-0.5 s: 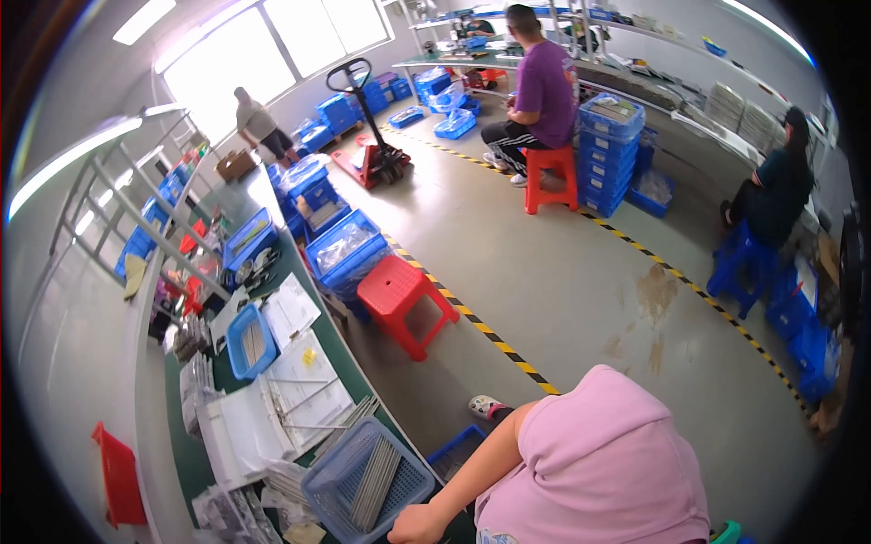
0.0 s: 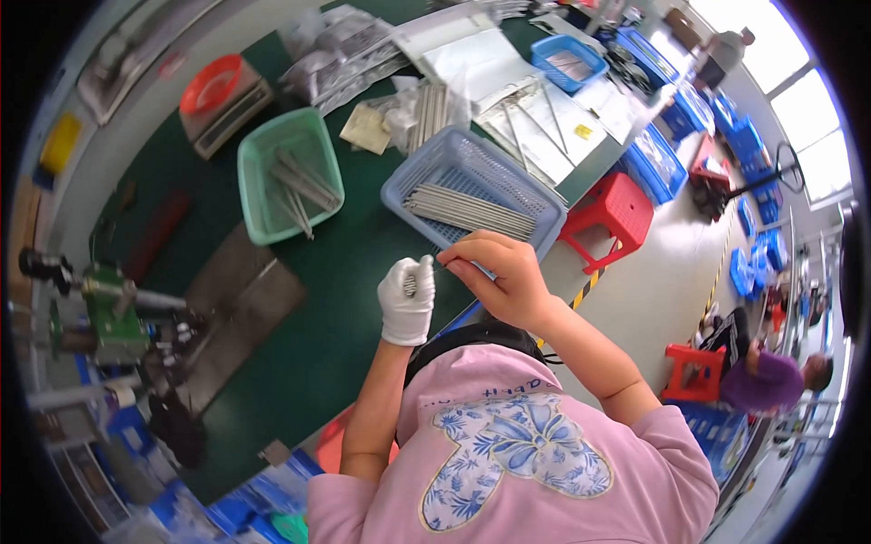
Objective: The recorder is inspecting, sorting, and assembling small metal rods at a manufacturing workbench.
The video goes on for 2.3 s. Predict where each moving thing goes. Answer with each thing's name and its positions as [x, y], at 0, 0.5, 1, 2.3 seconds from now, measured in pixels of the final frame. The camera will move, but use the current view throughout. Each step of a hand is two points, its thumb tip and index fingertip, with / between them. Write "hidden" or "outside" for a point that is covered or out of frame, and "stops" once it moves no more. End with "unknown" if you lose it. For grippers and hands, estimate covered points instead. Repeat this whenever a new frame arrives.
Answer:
bundle of thin metal rods: [410, 284] [425, 294] [430, 291] [434, 287]
left hand: [427, 261]/[420, 280] [438, 277]/[428, 286] [441, 280]/[434, 282] [446, 276]/[438, 276]
right hand: [457, 266]/[449, 256] [430, 284]/[423, 279] [434, 291]/[426, 284] [432, 279]/[422, 278]

